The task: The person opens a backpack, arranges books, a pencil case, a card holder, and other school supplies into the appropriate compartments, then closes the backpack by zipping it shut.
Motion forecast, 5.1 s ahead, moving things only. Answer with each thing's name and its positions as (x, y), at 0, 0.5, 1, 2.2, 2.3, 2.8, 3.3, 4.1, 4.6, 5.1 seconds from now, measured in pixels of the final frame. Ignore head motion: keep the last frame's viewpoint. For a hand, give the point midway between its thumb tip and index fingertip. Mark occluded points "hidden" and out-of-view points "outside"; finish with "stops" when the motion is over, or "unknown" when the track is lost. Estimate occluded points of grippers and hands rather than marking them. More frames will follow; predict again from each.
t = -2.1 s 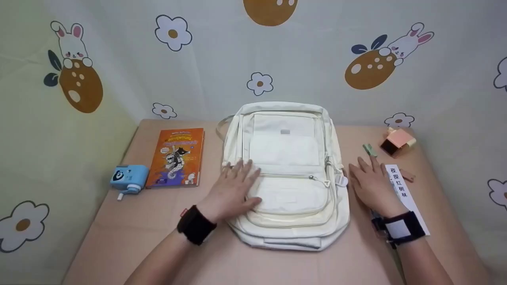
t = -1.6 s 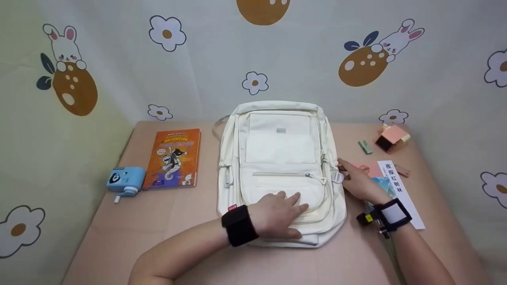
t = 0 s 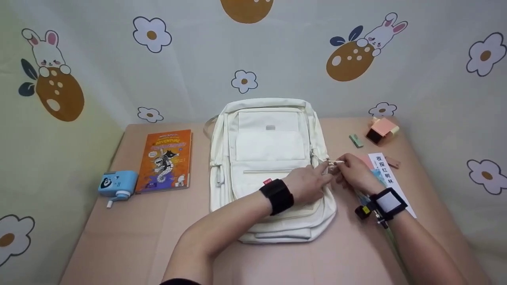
left hand: (321, 188) (319, 188) (318, 189) (323, 191) (323, 191) (321, 191) (321, 217) (312, 207) (307, 220) (292, 209)
right hand: (334, 167) (328, 168) (325, 168) (332, 187) (333, 188) (335, 200) (335, 199) (337, 214) (338, 218) (338, 221)

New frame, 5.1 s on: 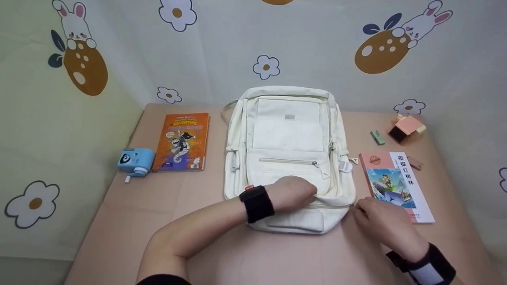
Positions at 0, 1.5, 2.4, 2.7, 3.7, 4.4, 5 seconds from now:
left hand: (306, 201) (279, 197) (279, 194) (278, 200) (262, 188) (251, 197) (246, 188)
right hand: (352, 217) (334, 221) (311, 213) (311, 213) (294, 209) (285, 212) (278, 210)

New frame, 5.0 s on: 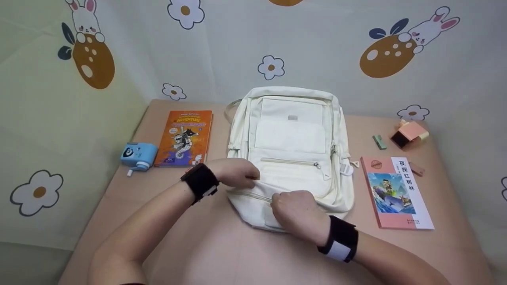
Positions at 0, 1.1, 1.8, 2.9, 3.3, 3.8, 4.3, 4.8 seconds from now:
left hand: (247, 186) (247, 187) (251, 191) (250, 210) (250, 208) (249, 212) (244, 211) (229, 203)
right hand: (277, 210) (298, 198) (285, 199) (285, 196) (285, 196) (274, 200) stops

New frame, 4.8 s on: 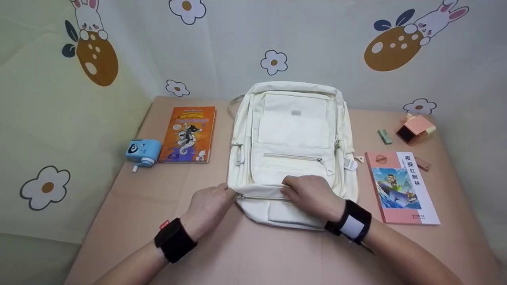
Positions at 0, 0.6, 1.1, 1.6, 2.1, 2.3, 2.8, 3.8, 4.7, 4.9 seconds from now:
left hand: (232, 198) (237, 206) (237, 202) (218, 194) (218, 194) (220, 194) (217, 186) (220, 153) (238, 179) (244, 176)
right hand: (281, 193) (272, 199) (263, 199) (267, 196) (259, 203) (254, 204) (258, 199) (258, 199) (256, 193) (256, 191)

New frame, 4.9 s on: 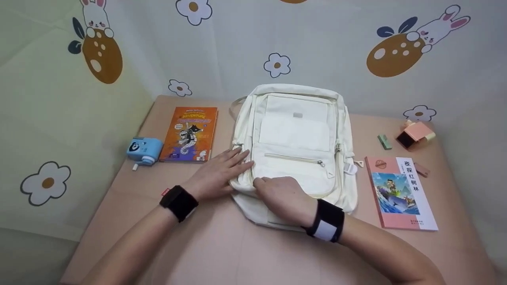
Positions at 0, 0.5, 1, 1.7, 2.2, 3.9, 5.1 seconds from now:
left hand: (245, 177) (251, 167) (247, 145) (251, 149) (259, 146) (260, 131) (261, 130)
right hand: (256, 192) (281, 192) (334, 175) (345, 149) (342, 143) (393, 183) unknown

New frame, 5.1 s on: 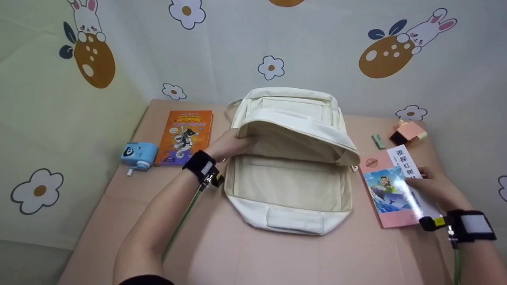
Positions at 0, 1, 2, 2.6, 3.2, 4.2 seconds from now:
pink and white book with blue cover picture: hidden (372, 215) (300, 172) (292, 166) stops

